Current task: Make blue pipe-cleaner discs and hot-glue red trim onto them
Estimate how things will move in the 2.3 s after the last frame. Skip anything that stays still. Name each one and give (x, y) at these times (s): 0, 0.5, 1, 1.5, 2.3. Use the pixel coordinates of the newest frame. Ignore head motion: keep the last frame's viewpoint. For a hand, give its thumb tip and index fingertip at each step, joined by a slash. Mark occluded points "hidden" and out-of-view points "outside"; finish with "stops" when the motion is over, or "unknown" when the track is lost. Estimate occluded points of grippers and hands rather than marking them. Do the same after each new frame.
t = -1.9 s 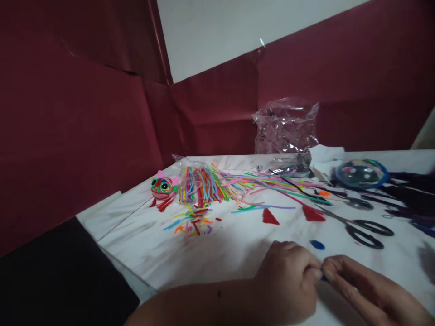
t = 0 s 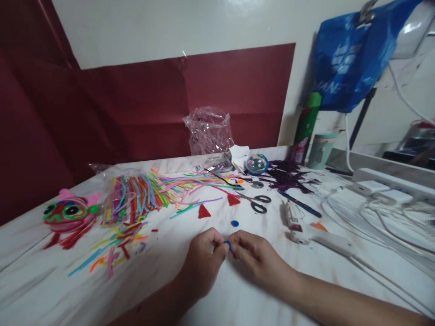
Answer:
left hand: (226, 244)/(222, 253) (226, 250)/(224, 255) (229, 253)/(227, 256) (226, 251)/(226, 256) (226, 241)/(227, 248)

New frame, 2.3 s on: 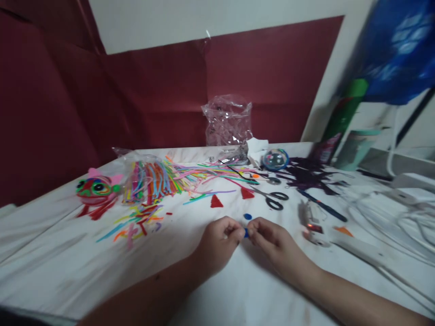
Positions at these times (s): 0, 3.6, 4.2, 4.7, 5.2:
blue pipe-cleaner disc: (246, 233) hidden hidden (223, 296) (207, 234)
white cardboard scrap: (257, 149) (253, 147) (230, 205) (228, 244) (226, 246)
right hand: (248, 229)/(252, 240) (248, 135)/(250, 132) (245, 227)/(247, 238) (253, 233)/(246, 236) (239, 249)/(231, 243)

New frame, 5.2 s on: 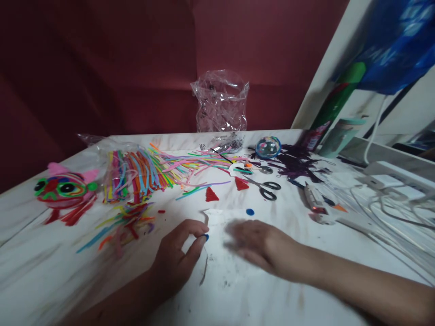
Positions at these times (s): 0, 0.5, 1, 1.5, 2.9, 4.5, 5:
blue pipe-cleaner disc: (206, 237) (206, 236) (213, 242) (213, 241) (225, 235) (217, 226) hidden
white cardboard scrap: (228, 249) (229, 249) (225, 260) (226, 257) (221, 260) stops
white hot glue gun: (322, 210) (322, 210) (322, 210) (322, 210) (322, 210) (315, 229) (282, 255)
left hand: (200, 238)/(203, 240) (203, 239)/(209, 240) (208, 243)/(213, 243) (210, 239)/(216, 234) (221, 281)/(231, 280) (215, 220)/(214, 229) (238, 288)/(239, 294)
right hand: (240, 249)/(230, 242) (245, 220)/(238, 224) (253, 239)/(248, 247) (245, 240)/(234, 242) (334, 208)/(328, 204) (312, 242)/(297, 255) (280, 269)/(268, 259)

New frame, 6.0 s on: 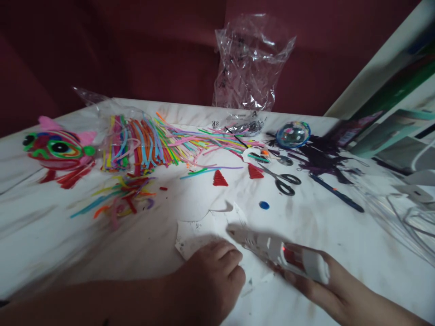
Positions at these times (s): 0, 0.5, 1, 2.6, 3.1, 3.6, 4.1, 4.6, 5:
blue pipe-cleaner disc: hidden hidden hidden (227, 227) (224, 216) (234, 221) (244, 240) (238, 225) (227, 226)
white hot glue gun: (289, 256) (286, 250) (285, 250) (370, 231) (348, 225) (330, 225) stops
left hand: (237, 278)/(236, 285) (236, 277)/(237, 285) (236, 279)/(237, 285) (220, 226)/(223, 235) (218, 215)/(219, 220) (224, 221)/(228, 222) (229, 262)/(238, 257) (239, 286)/(236, 286) (236, 289)/(235, 283)
right hand: (285, 270)/(273, 266) (281, 267)/(272, 265) (281, 267)/(275, 271) (354, 243)/(330, 241) (343, 235)/(341, 225) (347, 260)/(340, 261) (239, 237)/(241, 244) (233, 222)/(239, 228) (226, 224)/(231, 229)

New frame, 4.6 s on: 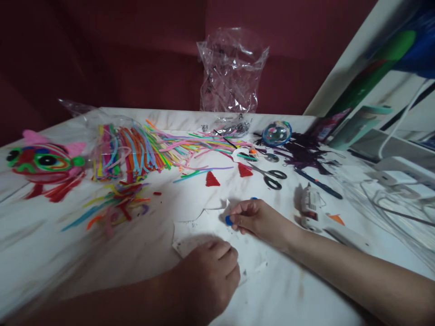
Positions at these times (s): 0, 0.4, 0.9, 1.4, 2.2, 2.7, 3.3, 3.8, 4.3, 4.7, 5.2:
blue pipe-cleaner disc: (229, 220) (221, 223) (219, 225) (218, 224) (224, 222) stops
white cardboard scrap: (219, 244) (217, 242) (217, 242) (217, 242) (217, 242) (217, 242) (221, 234) (220, 238) (210, 224) (214, 249) (214, 249)
white hot glue gun: (313, 215) (313, 215) (313, 215) (313, 215) (313, 215) (315, 214) (324, 197) (326, 196) hidden hidden hidden
left hand: (235, 279)/(232, 279) (232, 282)/(231, 276) (233, 281)/(232, 275) (234, 280)/(232, 276) (246, 299)/(228, 305) (244, 287)/(228, 294) (237, 274)/(236, 281) (242, 277)/(239, 282) (240, 271)/(240, 261) (133, 194)/(136, 202) (120, 194)/(126, 194)
right hand: (225, 219)/(232, 224) (220, 222)/(224, 226) (221, 223)/(223, 226) (228, 234)/(215, 232) (239, 224)/(223, 221) (319, 230)/(322, 220) (315, 205)/(306, 200) (244, 217)/(231, 214) (239, 234)/(229, 223) (241, 228)/(232, 222) (239, 224)/(231, 222)

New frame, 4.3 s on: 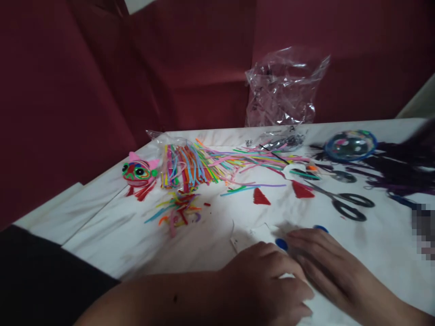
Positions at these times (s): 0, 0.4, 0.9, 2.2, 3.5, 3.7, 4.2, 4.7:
white cardboard scrap: (262, 243) (268, 272) stops
short red pipe-cleaner piece: hidden hidden hidden (205, 199) (205, 199) (205, 199) (205, 199) (216, 197)
left hand: (310, 308)/(308, 297) (196, 201)/(197, 208) (182, 199)/(186, 199) (173, 186)/(175, 190) (178, 193)/(180, 196) (188, 211)/(188, 210) (197, 213)/(193, 213) (204, 199)/(204, 203)
right hand: (302, 263)/(287, 247) (304, 257)/(291, 246) (301, 251)/(289, 246) stops

